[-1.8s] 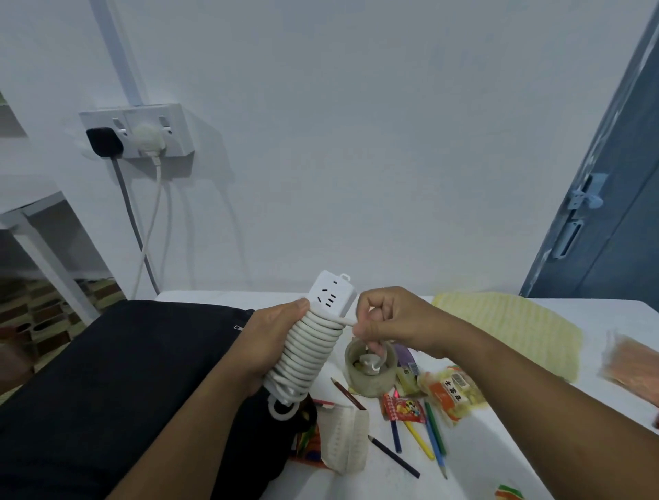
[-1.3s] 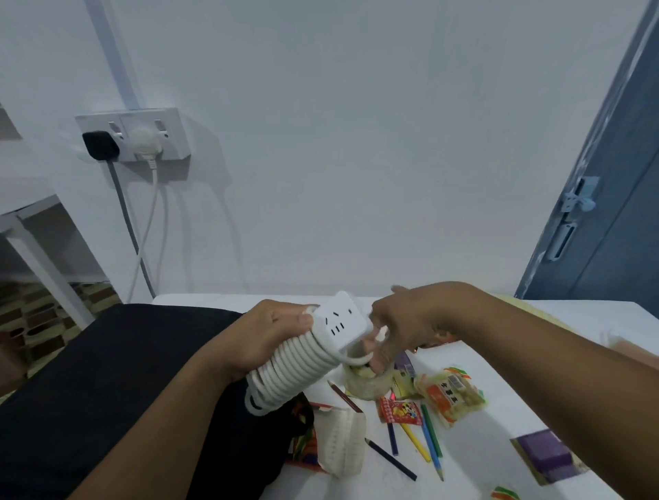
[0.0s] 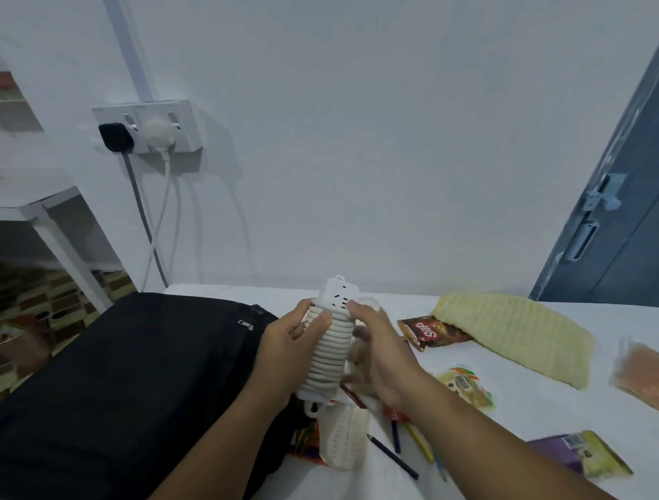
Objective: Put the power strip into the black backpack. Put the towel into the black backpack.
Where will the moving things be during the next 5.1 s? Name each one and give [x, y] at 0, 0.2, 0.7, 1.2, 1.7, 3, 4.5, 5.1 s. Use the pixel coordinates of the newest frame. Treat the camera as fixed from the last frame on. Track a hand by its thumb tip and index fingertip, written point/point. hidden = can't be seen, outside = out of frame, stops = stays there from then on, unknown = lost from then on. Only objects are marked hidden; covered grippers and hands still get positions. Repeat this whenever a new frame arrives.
white power strip with wrapped cord: [328, 345] [337, 353] [341, 401] [321, 395] [185, 425] [149, 425] hidden hidden
black backpack: [134, 392] [134, 392] [137, 403] [157, 408] [155, 389] [158, 390] [203, 377] [203, 377]
yellow striped towel: [518, 332] [518, 332] [518, 332] [518, 332] [518, 332] [518, 332] [518, 332] [585, 319]
left hand: [326, 312]/[334, 313] [324, 321]/[339, 324] [289, 413]/[266, 390] [178, 416]/[162, 368] [117, 371]/[104, 328] [101, 384]/[95, 352] [363, 387]/[362, 363] [492, 380]/[492, 358]
right hand: [339, 305]/[339, 313] [334, 307]/[317, 334] [325, 351]/[326, 384] [296, 350]/[299, 383] [125, 397]/[162, 393] [156, 458]/[174, 414] [422, 380]/[415, 374] [564, 382]/[556, 379]

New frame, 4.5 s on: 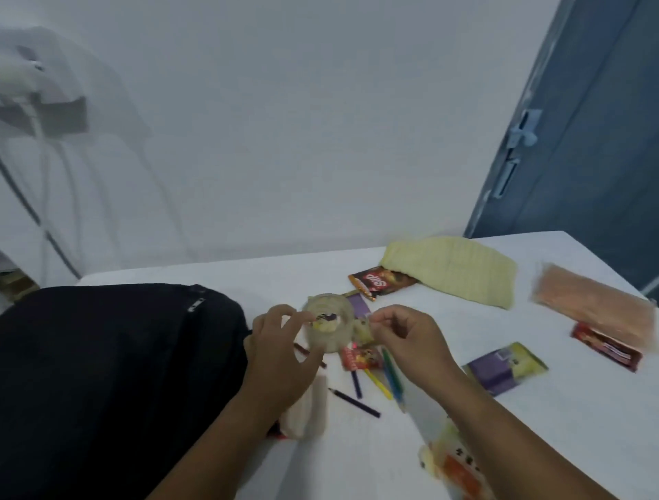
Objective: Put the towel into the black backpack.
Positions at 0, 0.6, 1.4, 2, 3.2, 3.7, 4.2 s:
yellow striped towel: [453, 267] [444, 268] [473, 275] [406, 332] [411, 288] [413, 283] [407, 295]
left hand: [320, 346]/[316, 324] [438, 316]/[436, 296] [417, 250]/[417, 253] [363, 314]/[336, 277] [362, 267]/[353, 284] [394, 260]/[383, 287] [408, 272]/[415, 271]
right hand: [376, 328]/[369, 324] [494, 305]/[488, 305] [582, 222]/[577, 222] [474, 312]/[464, 290] [502, 262]/[493, 263] [475, 253]/[480, 258] [465, 261]/[443, 263]

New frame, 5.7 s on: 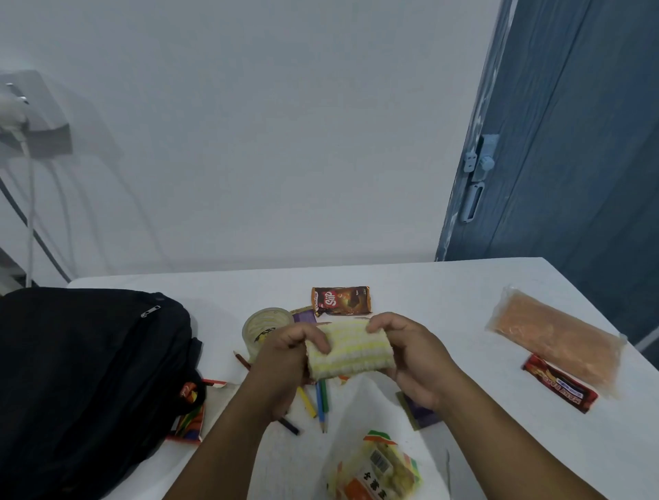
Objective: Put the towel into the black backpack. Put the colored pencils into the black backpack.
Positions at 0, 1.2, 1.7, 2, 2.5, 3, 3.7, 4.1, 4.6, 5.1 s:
black backpack: [88, 381] [2, 409] [11, 403] [27, 392] [29, 386] [37, 380] [32, 400] [51, 388] stops
yellow striped towel: [348, 348] [275, 340] [179, 338] [122, 344] [25, 320] [53, 322] hidden hidden hidden hidden
red colored pencil box with white flap: [199, 412] [199, 412] [199, 412] [199, 412] [199, 412] [199, 412] [199, 412] [199, 412] [218, 416] [242, 425]
black pencil: [288, 426] [288, 426] [288, 426] [288, 426] [288, 426] [288, 426] [288, 426] [288, 426] [287, 404] [285, 381]
left hand: [311, 350]/[327, 355] [191, 359]/[186, 350] [93, 397]/[60, 345] outside outside outside [6, 330]/[8, 303] [127, 358]/[133, 353] [223, 447]/[231, 397] [264, 468]/[259, 454]
right hand: [377, 341]/[366, 333] [290, 342]/[287, 323] [194, 342]/[192, 329] [133, 344]/[141, 333] [31, 315]/[32, 315] [53, 320]/[62, 325] [72, 325]/[64, 327] [173, 352]/[166, 348] [233, 449]/[243, 413] [299, 392]/[286, 381]

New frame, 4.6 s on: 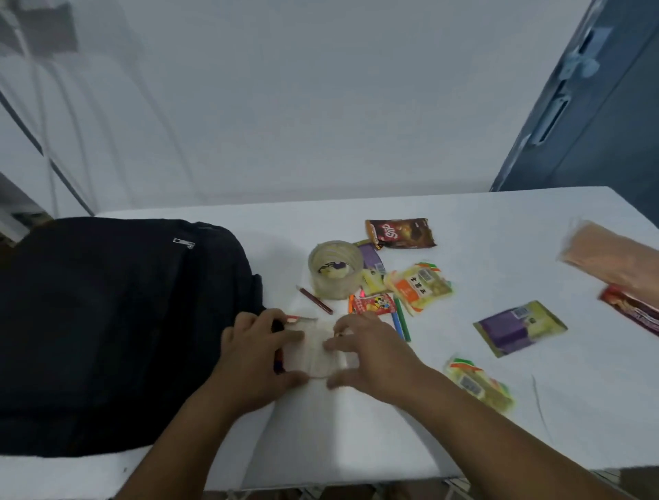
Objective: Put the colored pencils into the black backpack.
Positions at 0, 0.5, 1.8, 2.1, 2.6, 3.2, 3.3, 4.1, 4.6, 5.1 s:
red colored pencil box with white flap: [304, 347] [330, 355] [322, 375] [326, 374] [329, 370] [328, 371] stops
black pencil: [366, 332] [372, 314] [343, 390] [351, 391] [351, 391] [351, 391] [352, 390] hidden hidden hidden
yellow pencil: [388, 330] [388, 330] [388, 330] [388, 330] [389, 325] [377, 324] [365, 339] [349, 381] stops
dark blue pencil: [370, 324] [370, 324] [370, 324] [370, 324] [370, 324] [370, 324] [370, 324] [370, 324] [376, 323] [355, 359]
left hand: [316, 375]/[308, 329] [359, 393]/[346, 380] [326, 407]/[318, 364] [328, 405]/[319, 361] stops
right hand: [323, 377]/[323, 344] [386, 324]/[373, 313] [359, 385]/[343, 392] [371, 377]/[343, 369] [386, 331]/[384, 320] [374, 339]/[373, 336] [361, 349]/[361, 346] [362, 371]/[334, 365] [388, 334]/[380, 315] [353, 370]/[354, 364]

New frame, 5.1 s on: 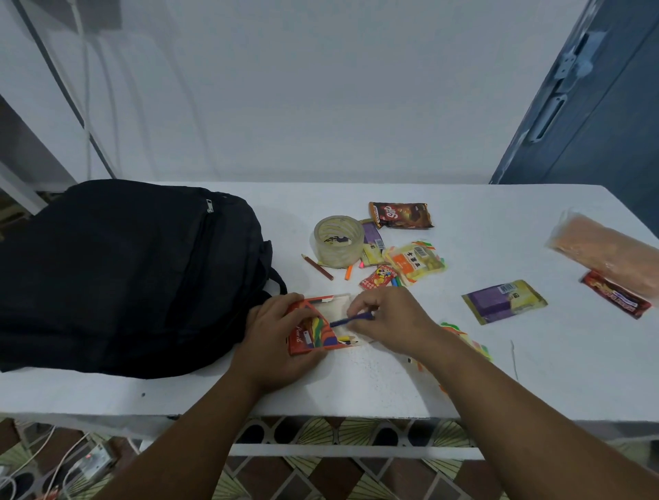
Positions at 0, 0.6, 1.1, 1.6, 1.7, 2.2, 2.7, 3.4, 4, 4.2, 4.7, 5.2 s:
dark blue pencil: [351, 320] [345, 333] [346, 330] [345, 330] [345, 330] [347, 331] [345, 332] stops
brown pencil: [318, 267] [318, 267] [317, 266] [339, 277] [349, 290] [349, 326] [339, 328] [343, 328] hidden hidden hidden hidden
light blue pencil: [398, 294] [398, 294] [398, 294] [398, 294] [398, 294] [398, 294] [398, 294] [397, 294] [339, 325] [338, 327] [343, 325] [343, 325]
green pencil: [401, 288] [401, 288] [401, 288] [401, 288] [401, 288] [401, 288] [401, 288] [401, 288] [401, 288] [401, 288] [399, 278] [343, 282]
right hand: [348, 325]/[349, 319] [356, 318]/[328, 299] [328, 275]/[328, 275] [339, 287]/[333, 284] [347, 303]/[343, 298] [358, 322]/[343, 323] [351, 327]/[334, 318] [400, 310]/[397, 294] [346, 318]/[326, 318] [351, 313]/[325, 305] [409, 291]/[404, 275] [350, 294]/[339, 287]

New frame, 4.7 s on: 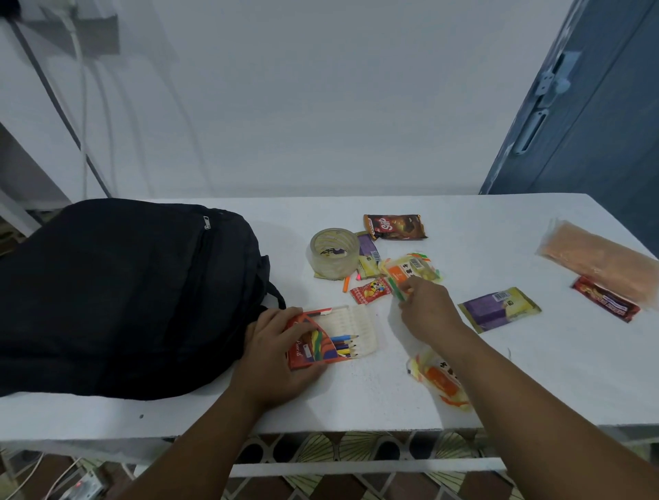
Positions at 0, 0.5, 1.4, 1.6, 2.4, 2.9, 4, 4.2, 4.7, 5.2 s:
green pencil: [396, 289] [342, 295] [335, 329] [336, 326] [334, 327] [331, 329] [333, 328] [333, 328] [335, 339] hidden
orange pencil: [346, 283] [346, 283] [346, 283] [343, 285] [329, 292] [328, 324] [333, 327] [334, 327] [336, 332] hidden
pink pencil: [359, 276] [359, 276] [359, 276] hidden hidden hidden [364, 258] [352, 285] [366, 313] [334, 335]
right hand: [407, 302]/[401, 285] [349, 306]/[337, 300] [346, 324]/[328, 319] [352, 298]/[331, 291] [334, 292]/[325, 291] [332, 340]/[315, 321] [364, 263]/[365, 267] [368, 299]/[360, 283] [359, 319]/[352, 319] [332, 343]/[323, 325]

